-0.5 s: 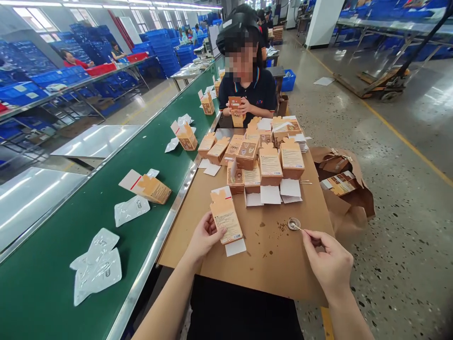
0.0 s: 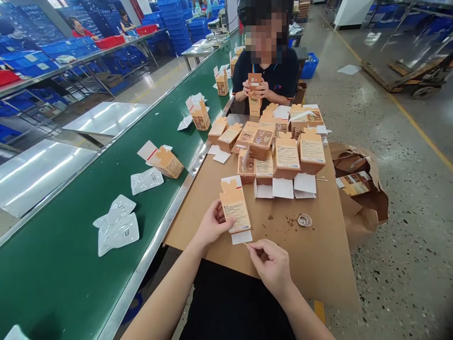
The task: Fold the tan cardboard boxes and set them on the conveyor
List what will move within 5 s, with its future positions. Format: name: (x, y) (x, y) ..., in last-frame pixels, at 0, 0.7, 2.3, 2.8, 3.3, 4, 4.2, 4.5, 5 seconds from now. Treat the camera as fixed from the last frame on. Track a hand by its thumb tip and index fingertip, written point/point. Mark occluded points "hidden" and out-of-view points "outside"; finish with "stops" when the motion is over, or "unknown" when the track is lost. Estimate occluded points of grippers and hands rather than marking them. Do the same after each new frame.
cotton swab: (249, 246) (282, 253) hidden (292, 246) (309, 227) (255, 244) (244, 243) (255, 241) (275, 249)
tan cardboard box: (236, 208) (247, 228) (181, 109) stops
tan cardboard box: (261, 141) (261, 141) (261, 141) (264, 136) (212, 172) (230, 208) (230, 210) (230, 213) (236, 229)
left hand: (236, 219)/(230, 203) (238, 244)/(235, 222) (139, 223)/(102, 230) (274, 145)/(257, 131) (204, 172)/(211, 167) (233, 216)/(227, 203) (234, 221)/(227, 206) (236, 226)/(227, 208) (239, 244)/(231, 222)
right hand: (252, 244)/(248, 255) (291, 258)/(287, 266) unknown

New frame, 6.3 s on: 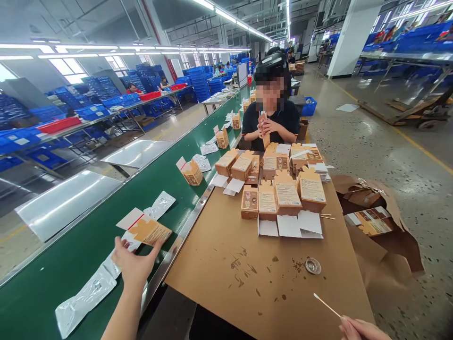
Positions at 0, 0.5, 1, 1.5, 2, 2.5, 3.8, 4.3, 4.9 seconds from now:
cotton swab: (296, 287) (310, 283) (324, 280) (321, 269) (244, 285) (260, 283) (280, 283) (299, 288) (326, 294)
tan cardboard box: (242, 165) (245, 162) (209, 183) (218, 248) (225, 245) (227, 254) (151, 222) (199, 163) (199, 163)
left hand: (157, 239)/(124, 237) (250, 166)/(239, 158) (211, 191)/(204, 174) (219, 254)/(218, 241) (233, 257)/(224, 236) (236, 270)/(225, 242) (170, 229)/(154, 224) (235, 177)/(230, 171) (249, 182)/(237, 161)

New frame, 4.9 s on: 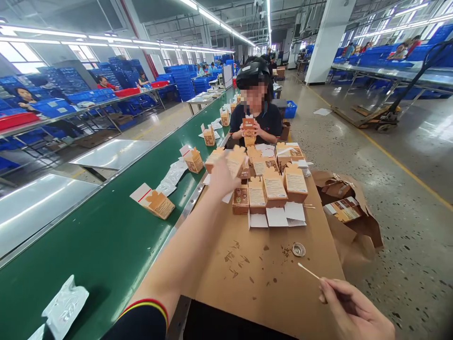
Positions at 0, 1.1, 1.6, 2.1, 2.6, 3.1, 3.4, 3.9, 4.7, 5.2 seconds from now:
cotton swab: (309, 272) (232, 276) (255, 276) (262, 276) (266, 275) (300, 275) (296, 272) (311, 268) (308, 256) (303, 254)
tan cardboard box: (235, 162) (215, 237) (216, 254) (187, 240) (147, 222) (203, 148) stops
tan cardboard box: hidden (225, 166) (225, 166) (225, 166) (225, 166) (225, 166) (228, 162) (208, 189) (200, 238) (215, 242)
left hand: (239, 179)/(226, 159) (220, 253)/(213, 233) (225, 272)/(212, 246) (197, 254)/(185, 240) (166, 230)/(145, 224) (199, 179)/(194, 172) (236, 165)/(225, 156) (203, 195)/(201, 181) (201, 247)/(198, 222) (214, 244)/(211, 234)
right hand: (319, 280)/(319, 286) (233, 273)/(232, 287) (262, 277)/(260, 288) (270, 280)/(269, 287) (273, 279)/(274, 286) (308, 280)/(310, 286) (306, 282)/(307, 287) (321, 276)/(323, 282) (317, 261)/(316, 264) (304, 259)/(304, 264)

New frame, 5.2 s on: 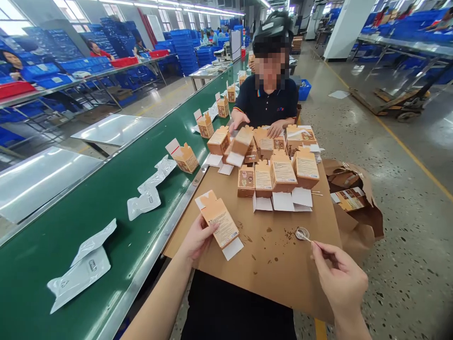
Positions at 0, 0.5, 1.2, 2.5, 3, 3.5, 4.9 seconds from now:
cotton swab: (306, 238) (242, 255) (270, 265) hidden hidden (314, 237) (265, 248)
tan cardboard box: (219, 221) (224, 225) (231, 243) (211, 127) stops
tan cardboard box: (219, 141) (219, 141) (219, 141) (219, 141) hidden hidden (230, 228)
left hand: (218, 223)/(215, 214) (227, 229)/(217, 214) (231, 260)/(220, 235) (196, 151)/(189, 144) unknown
right hand: (307, 243)/(305, 247) (246, 253)/(244, 263) (279, 267)/(275, 277) unknown

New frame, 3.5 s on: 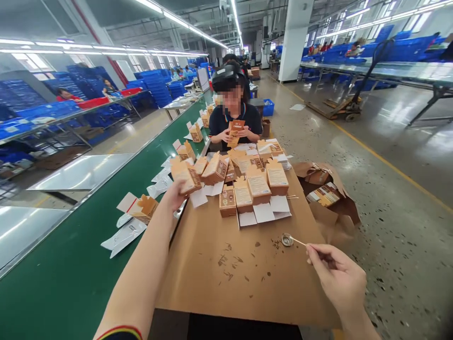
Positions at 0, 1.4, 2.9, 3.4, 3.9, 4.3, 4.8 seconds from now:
cotton swab: (297, 241) (257, 264) hidden (296, 243) (285, 249) (238, 265) (261, 264)
tan cardboard box: hidden (219, 252) (125, 228) stops
tan cardboard box: (214, 168) (214, 168) hidden (182, 205) (210, 235) (211, 236) (221, 250)
right hand: (307, 246)/(305, 252) (264, 265)/(262, 275) unknown

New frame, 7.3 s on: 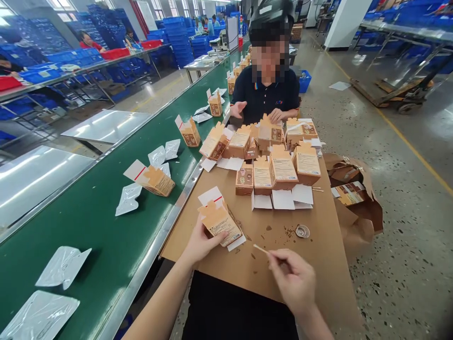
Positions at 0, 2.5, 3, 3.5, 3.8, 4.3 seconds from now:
cotton swab: (261, 249) hidden (320, 247) (307, 234) (269, 240) (249, 239)
tan cardboard box: (221, 220) (135, 187) stops
tan cardboard box: (214, 142) (218, 141) (192, 175) (218, 212) (224, 211) (227, 216)
left hand: (229, 231)/(218, 215) (213, 146)/(205, 137) (193, 186)/(194, 177) (226, 220)/(216, 210) (231, 222)/(220, 209) (235, 229)/(222, 212)

